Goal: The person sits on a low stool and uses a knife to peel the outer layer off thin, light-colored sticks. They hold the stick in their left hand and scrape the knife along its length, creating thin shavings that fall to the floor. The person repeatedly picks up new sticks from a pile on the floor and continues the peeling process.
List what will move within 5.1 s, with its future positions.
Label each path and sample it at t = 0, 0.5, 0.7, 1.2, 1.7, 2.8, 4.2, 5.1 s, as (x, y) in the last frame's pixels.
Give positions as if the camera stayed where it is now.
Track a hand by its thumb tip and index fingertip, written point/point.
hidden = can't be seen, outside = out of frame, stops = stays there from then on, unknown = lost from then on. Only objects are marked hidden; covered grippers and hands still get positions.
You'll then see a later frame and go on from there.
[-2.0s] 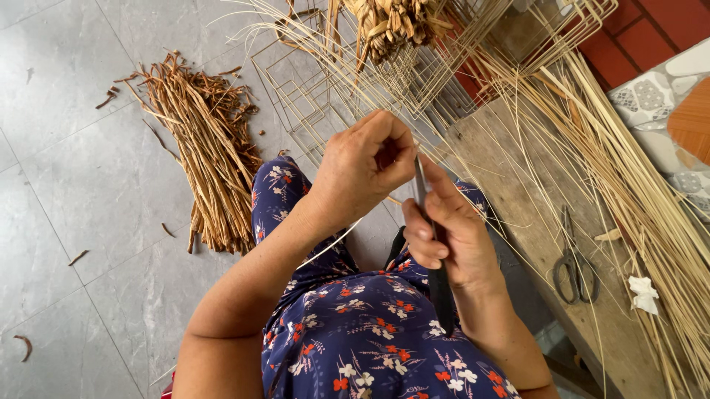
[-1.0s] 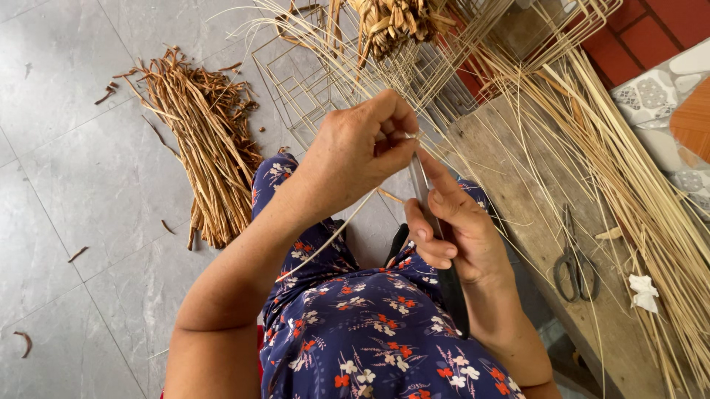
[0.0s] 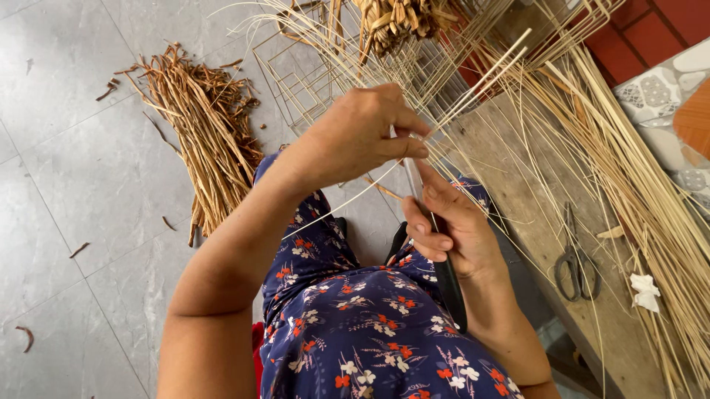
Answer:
black-handled knife: (429, 227) (403, 242) (423, 234) (421, 234) (428, 225) (421, 226) (425, 225) (419, 230)
thin light-colored stick: (383, 175) (399, 155) (426, 144) (453, 114) (446, 130) (456, 117) (446, 132) (442, 100)
left hand: (428, 147)/(429, 122) (474, 78)/(465, 78) (455, 122)/(451, 84) (454, 129)/(448, 122) (432, 149)/(432, 128) (446, 128)/(441, 122) (432, 150)/(428, 143) (474, 61)/(448, 66)
right hand: (432, 186)/(406, 155) (397, 203)/(376, 176) (418, 192)/(395, 165) (414, 192)/(393, 163) (431, 183)/(407, 154) (422, 186)/(401, 159) (427, 184)/(409, 161) (412, 191)/(398, 173)

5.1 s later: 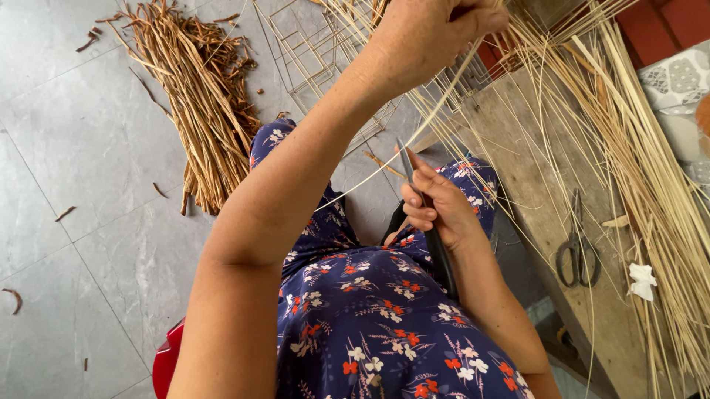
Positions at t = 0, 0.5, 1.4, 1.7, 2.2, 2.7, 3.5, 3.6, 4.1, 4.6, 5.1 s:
black-handled knife: (427, 217) (443, 212) (468, 233) (488, 250) (495, 296) (605, 340) (612, 351) stops
thin light-colored stick: (459, 73) (454, 112) (385, 112) (317, 79) (534, 209) (421, 146) (511, 209) (513, 212) (518, 182) (502, 182) (497, 174)
left hand: (499, 28)/(469, 33) (443, 124)/(445, 121) (375, 157)/(389, 162) (304, 133)/(319, 130) (228, 92)/(241, 89) (378, 175)/(392, 173) (459, 249)/(465, 248) (467, 259)/(473, 257) (526, 216)/(539, 205) (495, 101)/(511, 90) (458, 180)/(467, 183)
right hand: (417, 172)/(402, 152) (441, 166)/(422, 137) (466, 189)/(456, 166) (493, 212)/(482, 188) (501, 249)/(492, 230) (590, 314)/(606, 307) (533, 263)/(525, 249) (510, 247)/(501, 230) (473, 279)/(462, 269) (489, 339)/(485, 331) (533, 241)/(541, 241)

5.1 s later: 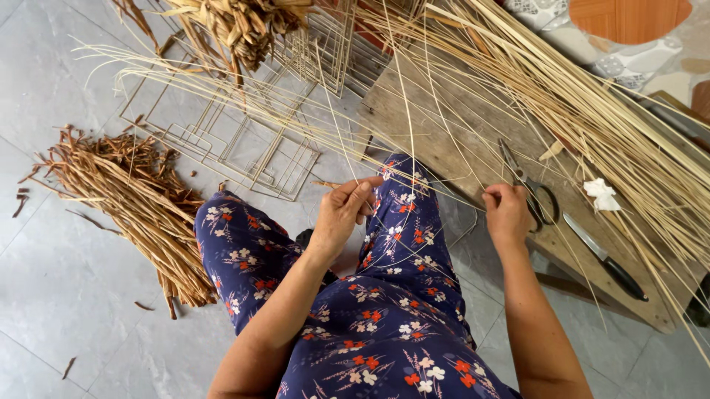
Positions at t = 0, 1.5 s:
thin light-colored stick: (413, 155) (365, 155)
right hand: (485, 194)/(492, 191) (441, 252)/(435, 240)

